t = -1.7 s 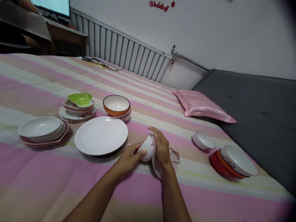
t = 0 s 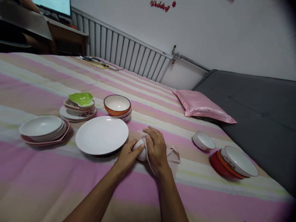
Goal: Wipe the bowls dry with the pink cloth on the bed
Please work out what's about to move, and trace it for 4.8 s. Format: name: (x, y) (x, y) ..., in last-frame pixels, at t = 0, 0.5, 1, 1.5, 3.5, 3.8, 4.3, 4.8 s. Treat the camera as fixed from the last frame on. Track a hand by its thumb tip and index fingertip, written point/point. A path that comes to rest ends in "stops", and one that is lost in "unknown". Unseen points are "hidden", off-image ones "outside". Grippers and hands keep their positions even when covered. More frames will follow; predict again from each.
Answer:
white bowl with red pattern and red foot: (142, 150) (152, 146) (149, 148) (140, 149) (147, 147) (145, 148) (150, 147) (151, 146)
pink cloth: (155, 155) (160, 159) (159, 159) (168, 155) hidden (171, 156) (161, 160) (161, 161)
left hand: (147, 145)/(145, 147) (145, 153)/(146, 149) (147, 144)/(144, 151) (143, 140)/(144, 141) (146, 157)/(142, 134) (146, 158)/(146, 135) (153, 159)/(144, 141) (154, 155)/(144, 134)
right hand: (149, 136)/(144, 130) (164, 133)/(158, 129) (160, 133)/(153, 129) (142, 139)/(137, 133) unknown

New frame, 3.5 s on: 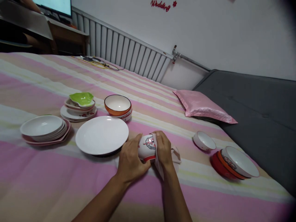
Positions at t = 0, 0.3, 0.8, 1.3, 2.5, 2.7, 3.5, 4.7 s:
pink cloth: hidden (172, 156) (161, 161) (162, 161) (162, 162) (164, 161) (172, 156) (163, 164)
left hand: (146, 157)/(142, 134) (147, 158)/(146, 135) (153, 159)/(145, 141) (155, 155)/(144, 135) (156, 156)/(146, 137) (158, 155)/(146, 137) (146, 153)/(146, 139) (153, 159)/(146, 141)

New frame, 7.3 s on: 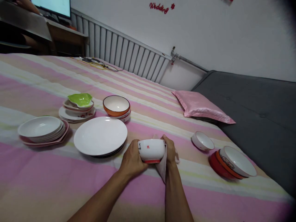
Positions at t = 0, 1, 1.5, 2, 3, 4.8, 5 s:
left hand: (146, 160)/(143, 146) (146, 158)/(145, 148) (146, 159)/(143, 145) (145, 159)/(142, 144) (149, 159)/(138, 138) (151, 158)/(148, 141) (155, 156)/(145, 138)
right hand: (164, 135)/(165, 144) (154, 135)/(155, 146) (162, 135)/(161, 142) unknown

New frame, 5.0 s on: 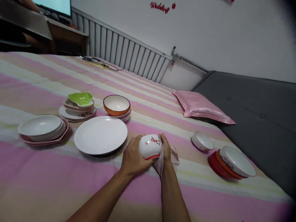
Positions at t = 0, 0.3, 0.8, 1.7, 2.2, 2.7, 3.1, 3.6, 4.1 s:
white bowl with red pattern and red foot: (150, 147) (150, 147) (146, 149) (151, 149) (151, 147) (148, 149) (145, 150) (150, 148) (150, 147)
pink cloth: (160, 162) (159, 162) (172, 156) (161, 164) (162, 164) (173, 157) (171, 156) (159, 162) (160, 163)
left hand: (155, 156)/(145, 137) (155, 155)/(144, 136) (148, 158)/(146, 137) (153, 158)/(143, 135) (154, 157)/(144, 139) (149, 159)/(146, 141) (146, 155)/(147, 141) (151, 157)/(146, 139) (154, 155)/(144, 137)
right hand: (162, 132)/(159, 140) (161, 132)/(159, 140) (151, 134)/(150, 144) (164, 132)/(160, 140) (166, 134)/(164, 140) (159, 133)/(155, 142) (149, 135)/(148, 144) (163, 132)/(157, 139) (163, 132)/(157, 138)

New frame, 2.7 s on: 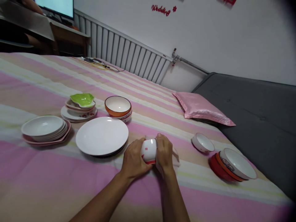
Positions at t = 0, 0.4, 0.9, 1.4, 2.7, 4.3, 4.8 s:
pink cloth: (174, 158) (172, 158) (160, 163) (161, 164) (157, 163) hidden (173, 158)
left hand: (150, 160)/(147, 142) (147, 157)/(148, 142) (152, 158)/(147, 141) (155, 157)/(145, 138) (147, 157)/(147, 141) (150, 161)/(146, 145) (149, 160)/(147, 143)
right hand: (160, 134)/(156, 143) (150, 136)/(149, 145) (164, 133)/(158, 140) (164, 133)/(158, 140) (156, 140)/(152, 139) unknown

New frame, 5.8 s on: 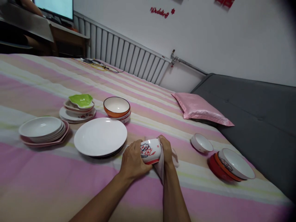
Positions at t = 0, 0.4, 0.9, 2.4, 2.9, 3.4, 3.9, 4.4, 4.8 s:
pink cloth: (167, 161) (172, 159) (172, 159) hidden (162, 165) (172, 159) (160, 165) (161, 165) (172, 159)
left hand: (150, 160)/(145, 144) (147, 160)/(145, 145) (148, 159)/(143, 140) (149, 160)/(147, 135) (154, 160)/(145, 134) (148, 160)/(148, 137) (152, 164)/(142, 142) (148, 160)/(145, 145) (148, 158)/(145, 144)

